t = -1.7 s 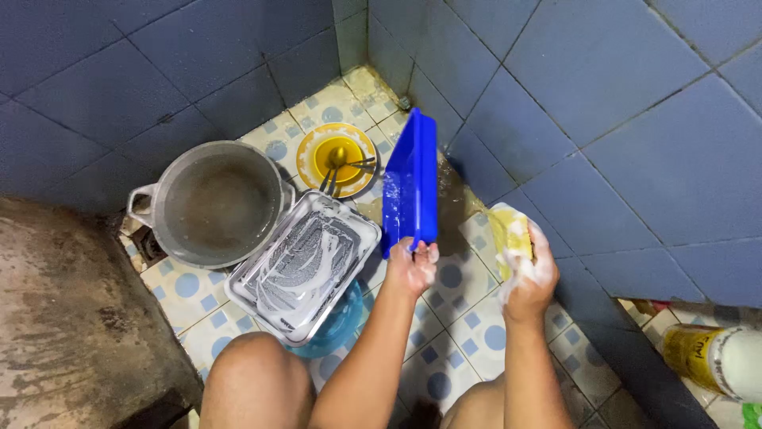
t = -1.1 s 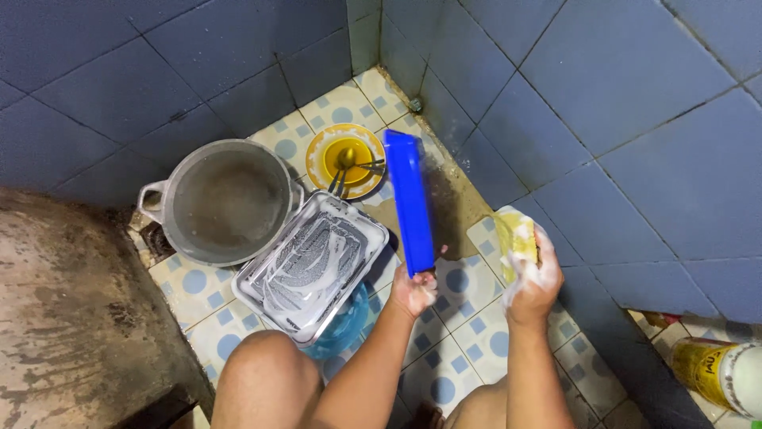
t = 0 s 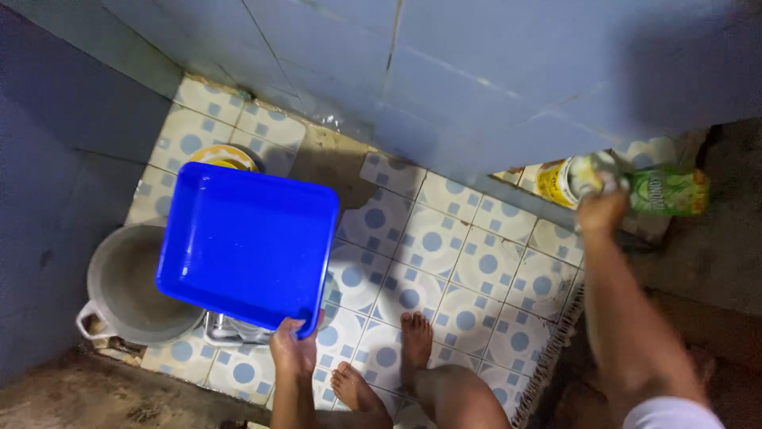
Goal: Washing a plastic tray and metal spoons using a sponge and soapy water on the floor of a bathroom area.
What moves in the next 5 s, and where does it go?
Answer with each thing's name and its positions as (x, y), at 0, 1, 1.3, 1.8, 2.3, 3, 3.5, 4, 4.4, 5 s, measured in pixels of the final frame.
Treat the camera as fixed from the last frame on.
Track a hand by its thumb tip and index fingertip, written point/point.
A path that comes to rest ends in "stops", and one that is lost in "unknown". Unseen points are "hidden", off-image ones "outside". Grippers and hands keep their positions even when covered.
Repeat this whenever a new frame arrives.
blue plastic tray: (248, 245) (280, 238) (271, 292) (243, 359) (202, 405) (73, 404) outside outside outside outside
soapy yellow sponge: (592, 176) (639, 208) (572, 277) outside outside outside outside outside outside hidden
left hand: (299, 323)/(298, 304) (314, 339)/(308, 334) (307, 410)/(292, 380) outside outside outside outside outside outside outside
right hand: (600, 181)/(607, 173) (617, 205)/(614, 193) (579, 267)/(573, 248) outside outside outside outside outside outside unknown

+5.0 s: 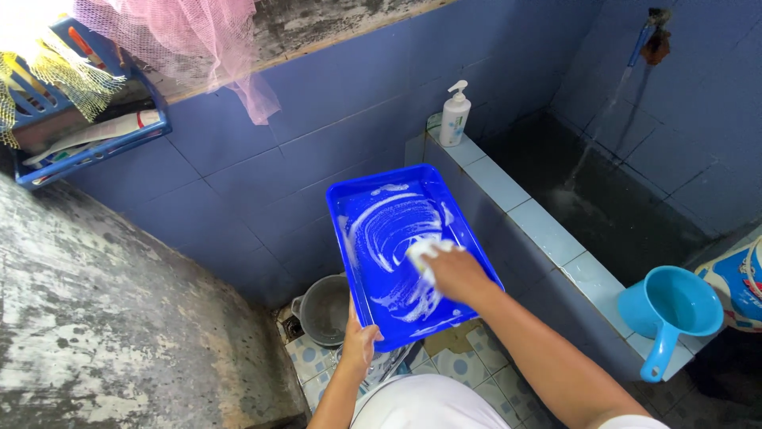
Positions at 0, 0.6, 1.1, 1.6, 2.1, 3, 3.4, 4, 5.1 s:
blue plastic tray: (411, 254) (419, 258) (400, 245) (393, 245) (384, 248) (426, 266) (393, 251) (410, 260) (404, 249)
soapy yellow sponge: (426, 255) (374, 218) (374, 299) (425, 268) (433, 270) (367, 211) (358, 290) (398, 201) (376, 311)
left hand: (378, 332)/(357, 284) (380, 339)/(361, 284) (365, 320)/(347, 277) (359, 319)/(340, 274) (357, 322)/(336, 278) (375, 342)/(362, 285) (356, 327)/(339, 279) (364, 332)/(350, 283) (355, 311)/(342, 273)
right hand: (431, 279)/(417, 264) (380, 239)/(374, 218) (395, 317)/(372, 315) (417, 281)/(418, 274) (430, 286)/(422, 279) (364, 222)/(368, 196) (350, 294)/(342, 287) (395, 224)/(392, 199) (380, 334)/(364, 313)

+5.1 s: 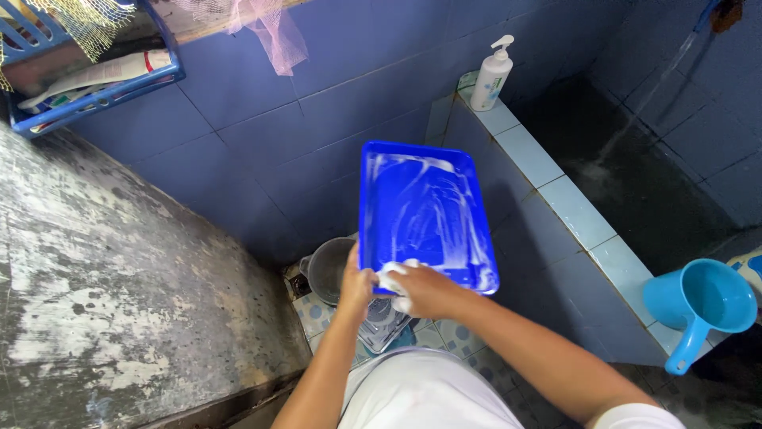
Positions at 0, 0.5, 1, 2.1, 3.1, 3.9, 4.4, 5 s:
blue plastic tray: (425, 218) (417, 218) (427, 215) (406, 210) (396, 215) (397, 230) (396, 235) (412, 223)
soapy yellow sponge: (395, 281) (423, 282) (412, 280) (414, 288) (437, 247) (463, 240) (468, 257) (409, 255)
left hand: (370, 278)/(358, 238) (366, 266)/(357, 245) (373, 270)/(366, 250) (338, 226)/(342, 221) (353, 263)/(345, 243) (346, 271)/(336, 249) (341, 267)/(336, 246) (358, 264)/(350, 244)
right hand: (399, 304)/(383, 282) (431, 302)/(411, 282) (416, 307)/(406, 287) (425, 309)/(407, 282) (436, 262)/(426, 261) (459, 253)/(456, 251) (457, 270)/(456, 260) (413, 276)/(403, 258)

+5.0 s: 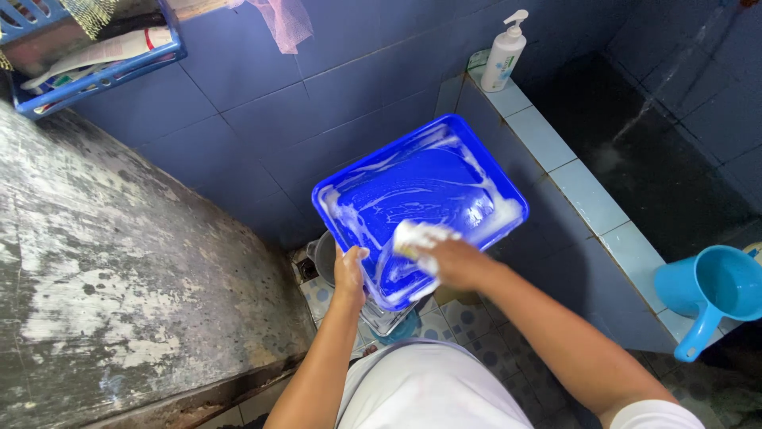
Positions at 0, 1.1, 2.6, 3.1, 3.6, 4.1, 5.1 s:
blue plastic tray: (419, 210) (428, 230) (390, 217) (376, 191) (375, 213) (373, 214) (415, 233)
soapy yellow sponge: (416, 242) (454, 167) (455, 244) (414, 253) (448, 242) (417, 262) (429, 172)
left hand: (364, 251)/(356, 230) (373, 267)/(362, 236) (328, 227)/(328, 211) (389, 251)/(372, 234) (366, 260)/(345, 241) (363, 258)/(336, 240) (387, 271)/(372, 241)
right hand: (420, 262)/(409, 244) (450, 189)/(448, 173) (466, 260)/(448, 242) (417, 271)/(405, 251) (445, 260)/(437, 255) (432, 284)/(412, 264) (431, 191)/(421, 180)

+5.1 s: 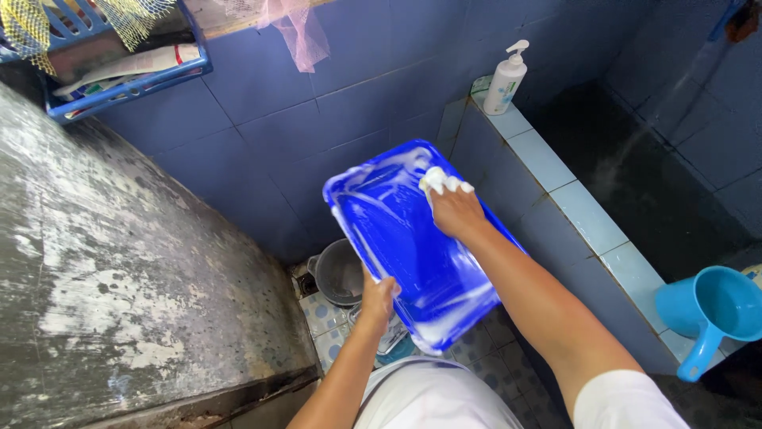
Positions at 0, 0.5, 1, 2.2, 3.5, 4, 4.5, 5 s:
blue plastic tray: (423, 244) (446, 252) (426, 239) (431, 254) (434, 236) (441, 247) (413, 226) (406, 228)
soapy yellow sponge: (437, 185) (384, 199) (423, 274) (457, 173) (406, 220) (410, 201) (412, 299) (470, 268)
left hand: (394, 281)/(379, 251) (405, 284)/(392, 249) (393, 271)/(371, 235) (389, 277)/(370, 232) (394, 265)/(372, 219) (400, 275)/(380, 226) (381, 261)/(358, 221) (373, 256)/(353, 216)
right hand: (439, 203)/(429, 192) (397, 224)/(376, 201) (436, 293)/(415, 280) (452, 189)/(452, 182) (415, 244)/(401, 220) (405, 219)/(402, 198) (416, 310)/(399, 299) (472, 284)/(466, 278)

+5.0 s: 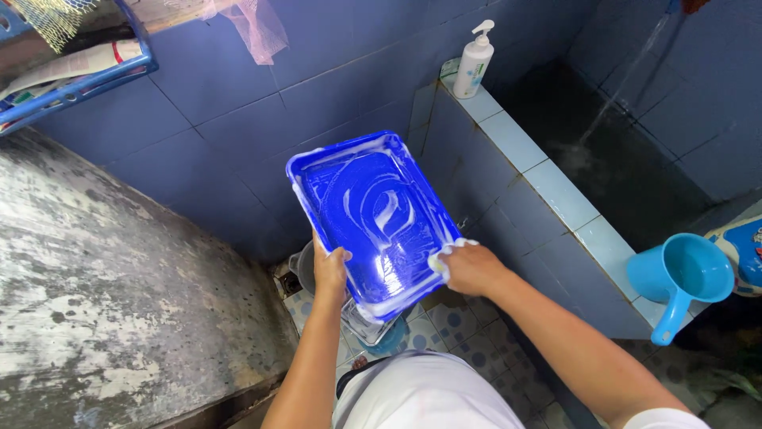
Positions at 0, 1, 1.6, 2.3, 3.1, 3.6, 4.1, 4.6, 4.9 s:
blue plastic tray: (377, 224) (383, 185) (389, 209) (392, 211) (415, 227) (419, 227) (415, 230) (406, 222) (389, 213)
soapy yellow sponge: (445, 259) (409, 262) (434, 239) (393, 254) (458, 160) (376, 192) (380, 217) (396, 213) (374, 275)
left hand: (347, 256)/(322, 216) (316, 250)/(346, 227) (351, 259)/(338, 240) (355, 258)/(337, 240) (361, 269)/(349, 240) (367, 268)/(356, 238) (356, 263)/(342, 230) (360, 250)/(341, 223) (335, 239)/(324, 226)
right hand: (448, 274)/(442, 268) (419, 281)/(403, 258) (435, 256)/(416, 254) (406, 280)/(386, 261) (459, 182)/(455, 171) (373, 203)/(372, 181) (395, 241)/(375, 223) (397, 235)/(394, 220) (385, 293)/(367, 280)

